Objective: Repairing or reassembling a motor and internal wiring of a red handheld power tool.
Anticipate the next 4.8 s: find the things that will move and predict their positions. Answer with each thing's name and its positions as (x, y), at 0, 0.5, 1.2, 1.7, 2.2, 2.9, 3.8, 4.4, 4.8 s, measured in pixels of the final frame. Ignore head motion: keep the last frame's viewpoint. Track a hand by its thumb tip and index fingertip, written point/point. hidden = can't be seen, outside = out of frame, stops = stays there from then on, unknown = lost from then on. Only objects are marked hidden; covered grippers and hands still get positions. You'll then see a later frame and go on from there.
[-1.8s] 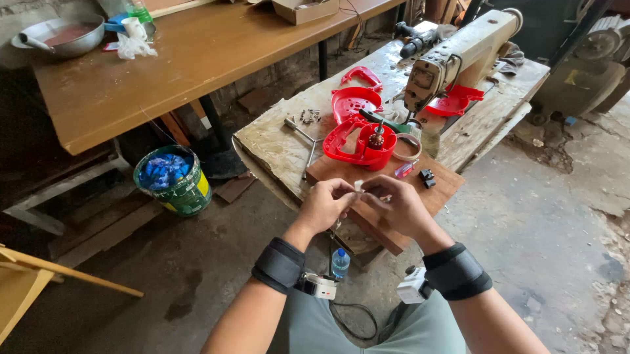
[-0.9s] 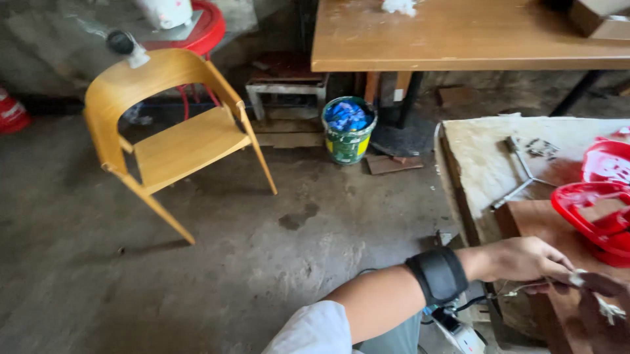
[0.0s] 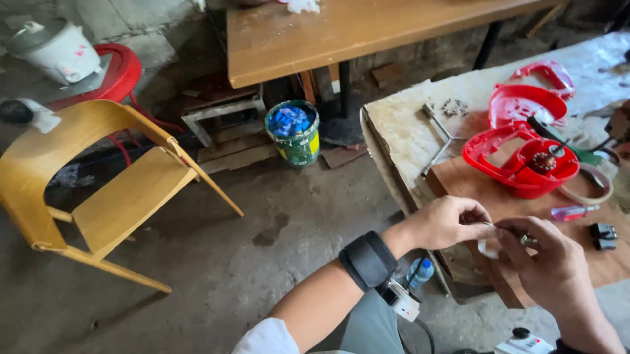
metal motor stator with wires and cord: (529, 241) (520, 237) (520, 240) (530, 243) (523, 239) hidden (556, 265) (537, 266) (534, 272)
strip of white masking tape: (487, 244) (478, 224) (483, 222) (489, 230) (494, 219) (426, 238) (524, 233) (494, 235) (496, 244)
left hand: (491, 232)/(487, 229) (482, 224)/(476, 215) (488, 228)/(486, 214) (484, 226)/(479, 222) (490, 224)/(490, 218) (417, 230)/(420, 241) (510, 237)/(507, 236) (500, 238)/(493, 238) (498, 234)/(495, 244)
right hand: (502, 238)/(503, 227) (497, 232)/(498, 226) (491, 236)/(489, 229) (499, 234)/(500, 226) (492, 230)/(495, 224) (451, 259)/(454, 249) (529, 245)/(518, 235) (513, 255)/(513, 242) (511, 266)/(512, 249)

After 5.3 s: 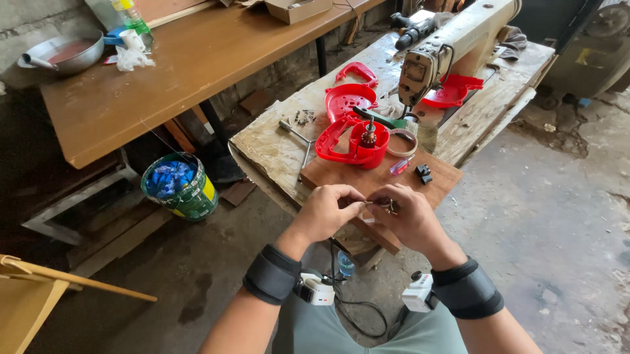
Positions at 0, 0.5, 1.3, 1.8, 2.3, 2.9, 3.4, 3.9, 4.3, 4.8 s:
strip of white masking tape: (367, 209) (369, 202) (368, 203) (367, 205) (377, 193) (377, 203) (365, 198) (368, 213) (372, 216) (368, 204)
right hand: (373, 209)/(372, 199) (375, 207)/(380, 193) (374, 208)/(371, 194) (376, 201)/(374, 183) (372, 199)/(369, 183) (383, 199)/(383, 183) (380, 204)/(375, 198) (374, 205)/(372, 202) (373, 211)/(371, 204) (371, 208)/(379, 202)

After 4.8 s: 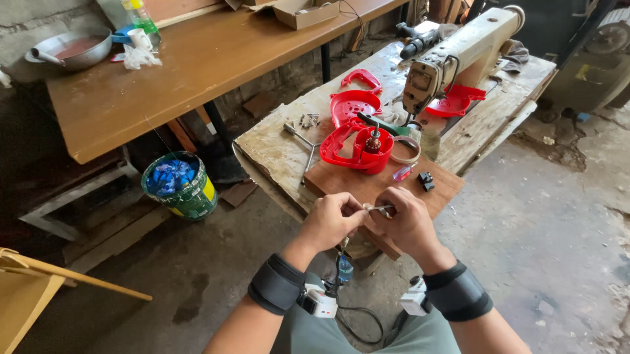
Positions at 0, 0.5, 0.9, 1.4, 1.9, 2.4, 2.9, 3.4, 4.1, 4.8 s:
left hand: (366, 212)/(361, 215) (362, 204)/(370, 214) (362, 197)/(357, 203) (371, 212)/(362, 204) (362, 196)/(366, 209) (366, 212)/(357, 209) (361, 210)/(364, 195) (361, 209)/(356, 203) (361, 217)/(358, 215) (363, 210)/(356, 206)

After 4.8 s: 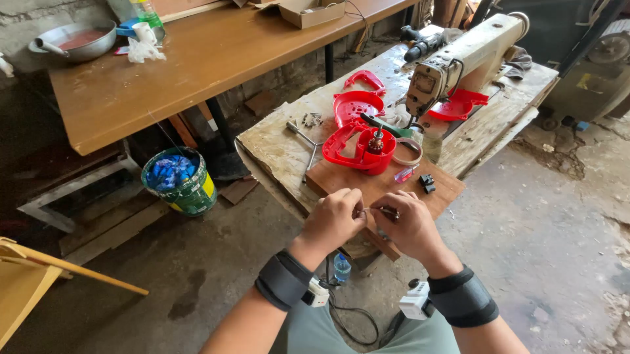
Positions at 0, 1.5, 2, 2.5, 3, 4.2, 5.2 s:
strip of white masking tape: (367, 209) (370, 206) (366, 206) (365, 206) (365, 198) (364, 195) (368, 192)
left hand: (365, 211)/(358, 206) (365, 210)/(360, 208) (358, 201)/(359, 194) (362, 210)/(356, 207) (352, 192)/(354, 186) (346, 199)/(345, 203) (349, 192)/(349, 196)
right hand: (375, 213)/(374, 208) (376, 208)/(380, 206) (374, 207)/(377, 205) (371, 209)/(374, 206) (373, 227)/(380, 204) (374, 217)/(387, 194) (377, 215)/(390, 194)

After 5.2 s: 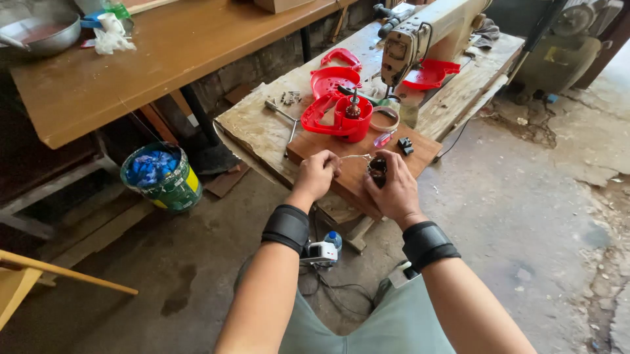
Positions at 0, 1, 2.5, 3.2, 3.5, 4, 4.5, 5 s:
metal motor stator with wires and cord: (378, 170) (378, 173) (377, 167) (378, 172) (377, 169) (384, 176) (388, 170) (399, 175)
red motor housing with rotor: (339, 116) (339, 116) (339, 116) (339, 116) (339, 116) (339, 116) (342, 124) (357, 144)
strip of white masking tape: (356, 156) (360, 164) (358, 162) (358, 166) (359, 157) (361, 176) (364, 182) (377, 192)
left hand: (339, 159)/(338, 164) (351, 164)/(348, 173) (344, 170)/(345, 171) (346, 171)/(344, 171) (353, 165)/(353, 170) (353, 155)/(350, 151) (323, 124)/(311, 123) (336, 142)/(333, 133)
right hand: (366, 176)/(378, 155) (367, 178)/(378, 156) (364, 174)/(378, 152) (365, 176)/(378, 154) (367, 178)/(381, 151) (374, 188)/(381, 162) (379, 187)/(386, 155) (387, 190)/(403, 163)

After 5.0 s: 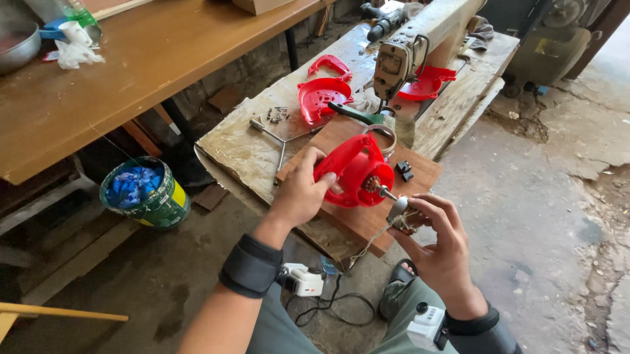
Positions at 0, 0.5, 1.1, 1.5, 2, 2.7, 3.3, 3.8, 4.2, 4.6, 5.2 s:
metal motor stator with wires and cord: (405, 214) (406, 219) (400, 219) (386, 206) (381, 202) (385, 205) (391, 204) (387, 206) (418, 208) (421, 208) (400, 200)
red motor housing with rotor: (354, 173) (358, 195) (350, 181) (349, 178) stops
strip of white masking tape: (380, 234) (382, 220) (372, 221) (362, 216) (354, 212) (370, 230) (366, 227) (375, 233) hidden hidden hidden
left hand: (332, 173)/(327, 163) (344, 188)/(349, 168) (333, 162)/(328, 175) (332, 159)/(328, 174) (333, 159)/(328, 166) (333, 159)/(328, 164) (332, 158)/(328, 163) (328, 158)/(326, 169) (326, 158)/(323, 156) (330, 161)/(330, 162) (329, 160)/(328, 157)
right hand: (391, 230)/(409, 201) (405, 221)/(411, 204) (394, 239)/(418, 202) (394, 225)/(386, 195) (374, 218)/(382, 185) (394, 221)/(375, 199) (378, 222)/(383, 188) (392, 221)/(382, 190) (413, 231)/(419, 192) (410, 229)/(422, 192) (396, 222)/(405, 182)

